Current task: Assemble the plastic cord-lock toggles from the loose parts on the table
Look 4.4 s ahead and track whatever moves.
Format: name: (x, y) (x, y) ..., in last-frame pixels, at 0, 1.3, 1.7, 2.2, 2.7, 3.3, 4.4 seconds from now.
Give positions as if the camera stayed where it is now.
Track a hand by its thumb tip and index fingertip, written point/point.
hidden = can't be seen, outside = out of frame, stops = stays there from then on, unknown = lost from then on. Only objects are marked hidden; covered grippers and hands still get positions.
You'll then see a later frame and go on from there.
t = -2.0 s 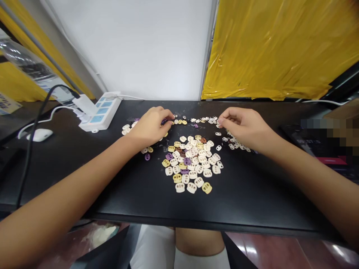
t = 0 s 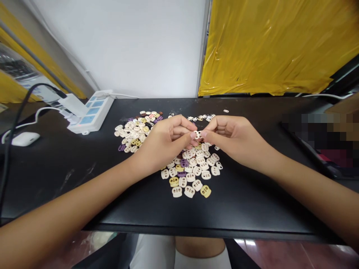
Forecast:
cream cord-lock shell: (197, 135) (196, 135) (200, 136) (197, 148) hidden hidden hidden
left hand: (198, 136)/(196, 133) (203, 137)/(195, 134) (203, 135)/(199, 135) (198, 145)/(201, 147) (168, 122)/(173, 121) (160, 119)/(170, 118) (201, 142)/(196, 133)
right hand: (200, 134)/(205, 140) (195, 138)/(205, 142) (201, 137)/(206, 140) (213, 116)/(213, 120) (217, 115)/(220, 116) (225, 122)/(221, 121) (196, 140)/(201, 137)

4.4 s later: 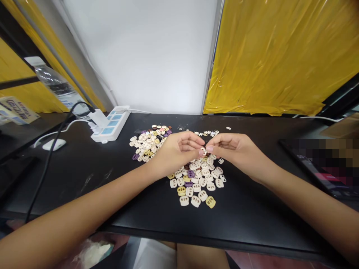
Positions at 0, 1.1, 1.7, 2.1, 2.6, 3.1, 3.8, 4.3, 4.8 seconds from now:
cream cord-lock shell: (203, 151) (203, 153) (206, 156) (203, 159) hidden hidden hidden hidden hidden
cream cord-lock shell: hidden hidden hidden hidden hidden hidden (176, 131) (181, 132) (186, 134)
small white cord-lock insert: hidden hidden hidden hidden hidden hidden hidden (183, 136) (191, 133)
left hand: (208, 155)/(203, 146) (207, 159)/(200, 149) (210, 160)/(196, 151) (201, 157)/(206, 157) (157, 135)/(164, 134) (158, 142)/(163, 144) (177, 136)/(177, 132) (183, 134)/(185, 132) (187, 136)/(185, 135)
right hand: (204, 153)/(207, 151) (204, 154)/(204, 154) (206, 158)/(206, 154) (220, 131)/(220, 130) (210, 138)/(204, 133) (197, 133)/(194, 134) (199, 133)/(199, 136) (182, 137)/(187, 136) (187, 134)/(190, 130)

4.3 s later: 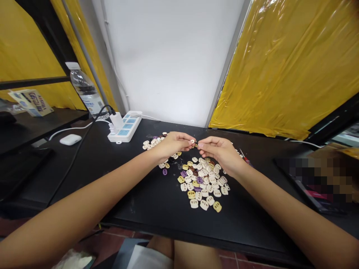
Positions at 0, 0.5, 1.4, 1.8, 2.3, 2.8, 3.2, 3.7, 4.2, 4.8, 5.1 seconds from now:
cream cord-lock shell: (192, 141) (197, 143) (198, 147) (200, 143) (203, 160) hidden hidden hidden hidden hidden hidden
left hand: (194, 143)/(196, 142) (198, 145)/(196, 144) (201, 149)/(197, 148) (202, 145)/(199, 145) (206, 158)/(203, 163) (169, 141)/(173, 143) (177, 142)/(179, 143) (195, 143)/(195, 141) (197, 145)/(199, 144) (196, 144)/(198, 142) (198, 148)/(197, 142)
right hand: (197, 146)/(199, 145) (200, 144)/(201, 141) (196, 152)/(200, 147) (201, 147)/(202, 142) (211, 142)/(208, 141) (209, 146)/(207, 151) (205, 142)/(206, 149) (201, 145)/(202, 149) (202, 147)/(203, 151) stops

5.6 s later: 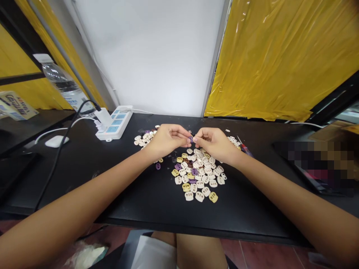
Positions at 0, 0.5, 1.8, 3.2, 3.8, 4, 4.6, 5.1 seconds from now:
cream cord-lock shell: hidden hidden hidden (187, 136) (184, 131) (189, 135) (191, 139) (192, 146)
small white cord-lock insert: hidden hidden (201, 132) (193, 136) (193, 137) (193, 136) (193, 139) hidden
left hand: (190, 144)/(191, 138) (192, 139)/(192, 135) (170, 141)/(174, 140) (188, 136)/(189, 135) (186, 131)/(186, 132) (189, 135)/(188, 135) (193, 138)/(190, 139) (196, 147)/(192, 145)
right hand: (192, 139)/(196, 145) (192, 137)/(195, 141) (204, 132)/(202, 135) (192, 137)/(193, 138) (192, 138)/(191, 137) (191, 139)/(193, 136) (190, 141)/(198, 135) (192, 148)/(195, 144)

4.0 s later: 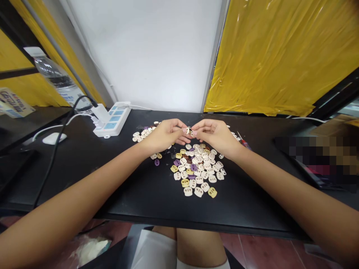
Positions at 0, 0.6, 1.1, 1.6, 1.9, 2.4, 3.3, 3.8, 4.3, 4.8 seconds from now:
cream cord-lock shell: (188, 131) (190, 135) (191, 142) (194, 135) (191, 142) hidden hidden hidden hidden hidden
left hand: (187, 131)/(187, 131) (191, 134)/(189, 135) (195, 143)/(191, 141) (200, 134)/(194, 138) (195, 140)/(193, 144) (179, 145)/(186, 147) (163, 131)/(169, 131) (170, 135)/(173, 138) (168, 137)/(171, 139) (180, 136)/(186, 136)
right hand: (190, 135)/(192, 132) (188, 136)/(197, 130) (190, 143)/(194, 140) (194, 136)/(198, 135) (209, 127)/(215, 129) (211, 131)/(206, 130) (210, 131)/(208, 133) (211, 132)/(205, 131) (211, 131)/(210, 133) (198, 131)/(199, 129)

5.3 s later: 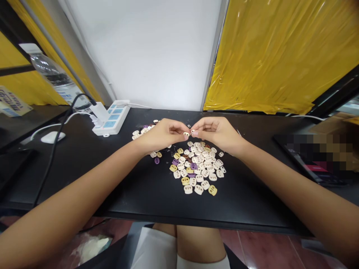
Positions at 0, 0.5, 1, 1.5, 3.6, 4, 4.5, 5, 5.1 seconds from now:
cream cord-lock shell: hidden hidden hidden hidden (166, 123) (180, 134) (186, 134) stops
left hand: (189, 138)/(192, 136) (191, 142)/(189, 134) (189, 141)/(189, 136) (190, 138)/(188, 132) (167, 130)/(166, 131) (179, 132)/(179, 137) (187, 137)/(186, 136) (188, 139)/(187, 139) (190, 140)/(188, 140)

